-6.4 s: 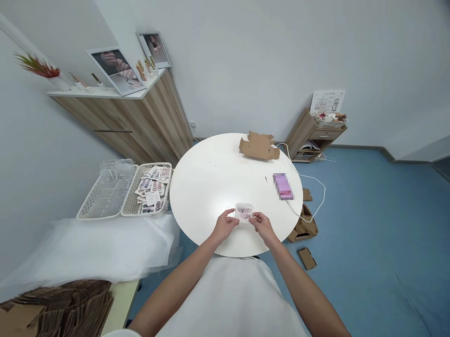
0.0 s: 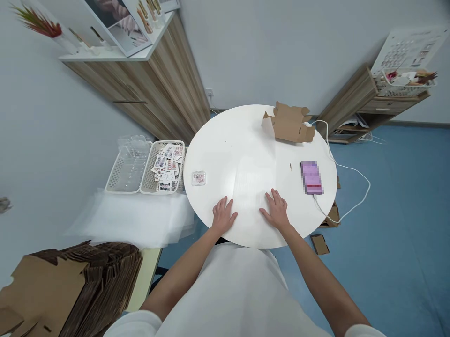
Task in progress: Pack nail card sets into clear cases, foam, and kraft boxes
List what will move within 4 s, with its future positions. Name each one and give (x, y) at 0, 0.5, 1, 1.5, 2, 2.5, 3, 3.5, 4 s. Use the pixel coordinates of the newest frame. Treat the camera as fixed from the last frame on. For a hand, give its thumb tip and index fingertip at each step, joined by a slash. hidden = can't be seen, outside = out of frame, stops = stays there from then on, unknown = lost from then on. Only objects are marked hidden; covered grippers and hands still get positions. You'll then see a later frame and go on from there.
clear plastic case with nail card: (199, 178) (199, 178) (207, 181) (250, 199) (250, 205) (250, 206) (250, 206) (250, 206) hidden
left hand: (235, 214)/(233, 201) (191, 186)/(187, 181) (195, 189)/(198, 183) (237, 208)/(242, 200) (244, 218)/(246, 208) (242, 235)/(243, 225) (227, 229)/(232, 229) (228, 211)/(230, 207) (235, 227)/(242, 219)
right hand: (262, 208)/(265, 194) (210, 188)/(211, 179) (207, 192)/(210, 181) (257, 215)/(254, 205) (263, 220)/(259, 210) (256, 228)/(254, 229) (260, 239)/(256, 235) (262, 219)/(262, 220) (248, 227)/(248, 218)

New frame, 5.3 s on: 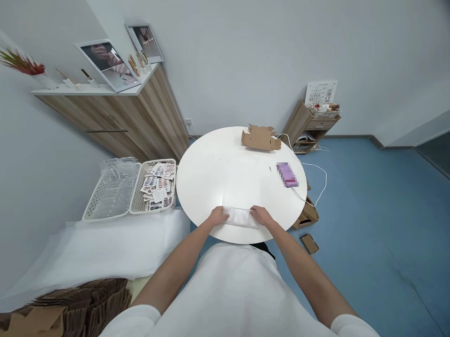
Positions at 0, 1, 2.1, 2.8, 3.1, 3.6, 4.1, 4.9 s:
white foam sheet: (240, 199) (238, 199) (235, 204) (235, 201) (235, 206) stops
left hand: (228, 216)/(226, 215) (237, 213)/(235, 214) (235, 227)/(236, 222) (229, 217)/(232, 205) (232, 225)/(235, 212) (231, 215)/(229, 220) (232, 222)/(235, 210) (241, 227)/(241, 208)
right hand: (252, 212)/(250, 212) (244, 214)/(246, 214) (244, 226)/(242, 221) (243, 219)/(242, 206) (244, 225)/(240, 213) (244, 214)/(244, 215) (252, 214)/(261, 204) (245, 211)/(243, 208)

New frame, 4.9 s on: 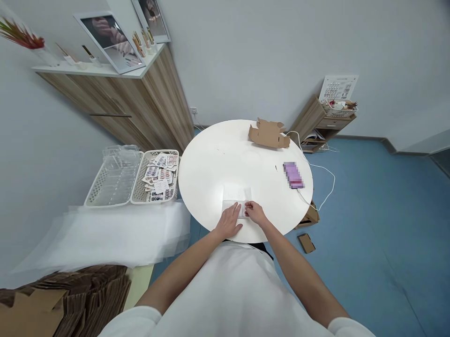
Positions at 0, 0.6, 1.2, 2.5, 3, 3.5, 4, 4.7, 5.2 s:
white foam sheet: (237, 205) (236, 204) (234, 203) (243, 202) (242, 213) (241, 204) (239, 202) (238, 201) (226, 196)
left hand: (241, 225)/(243, 207) (236, 226)/(236, 209) (227, 210)/(219, 205) (241, 220)/(245, 208) (240, 230)/(243, 216) (237, 204)/(235, 202) (234, 205)/(229, 199) (233, 208)/(227, 202) (223, 203)/(218, 197)
right hand: (247, 210)/(245, 206) (248, 216)/(243, 203) (244, 215)/(241, 199) (249, 217)/(244, 207) (244, 231)/(241, 217) (245, 203)/(246, 204) (249, 208)/(254, 201) (247, 202)/(246, 199) (232, 204)/(234, 195)

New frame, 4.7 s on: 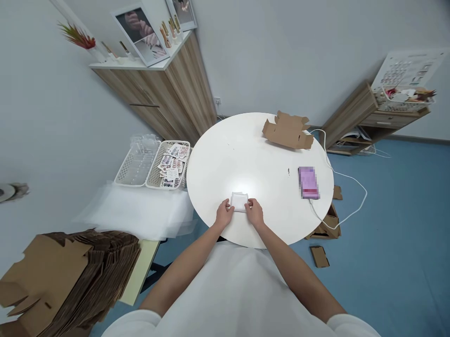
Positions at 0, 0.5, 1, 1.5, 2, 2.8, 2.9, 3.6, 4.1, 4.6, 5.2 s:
white foam sheet: (239, 201) (228, 194) (200, 167) (198, 164) stops
flat kraft box blank: (41, 281) (41, 281) (41, 281) (41, 281) (41, 281) (41, 281) (41, 281) (41, 281) (41, 281) (55, 275) (46, 281)
left hand: (232, 207)/(228, 200) (223, 201)/(220, 193) (198, 179)/(195, 171) (198, 179)/(193, 169) (197, 181)/(192, 171) (206, 192)/(207, 187) (207, 196)/(209, 191) (144, 240)/(144, 230) (50, 302)/(47, 295) (65, 307)/(56, 298) (52, 307)/(67, 301)
right hand: (247, 204)/(248, 200) (231, 203)/(236, 194) (200, 176)/(207, 166) (196, 174)/(206, 163) (198, 180)/(211, 169) (212, 194)/(216, 189) (212, 195)/(215, 191) (157, 224)/(160, 219) (68, 283)/(48, 271) (92, 248)/(92, 247) (73, 244)/(78, 240)

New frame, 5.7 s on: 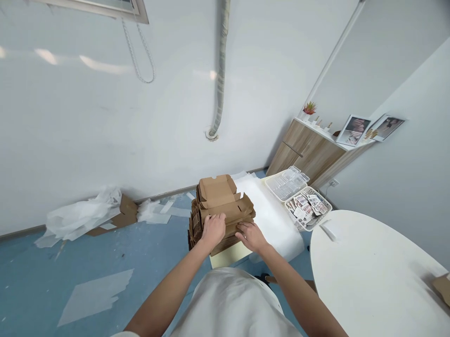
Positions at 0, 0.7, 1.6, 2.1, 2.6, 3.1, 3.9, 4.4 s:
flat kraft box blank: (222, 200) (237, 211) (306, 248) (379, 327) outside (392, 335) (381, 316) (372, 313)
left hand: (223, 222)/(225, 221) (230, 241)/(233, 243) (280, 244)/(277, 239) (351, 299)/(345, 295) (356, 304)/(353, 301) (368, 326)/(370, 307) outside/(398, 318) outside/(395, 319)
right hand: (236, 236)/(234, 230) (267, 206)/(258, 205) (348, 265)/(341, 256) outside outside outside outside outside

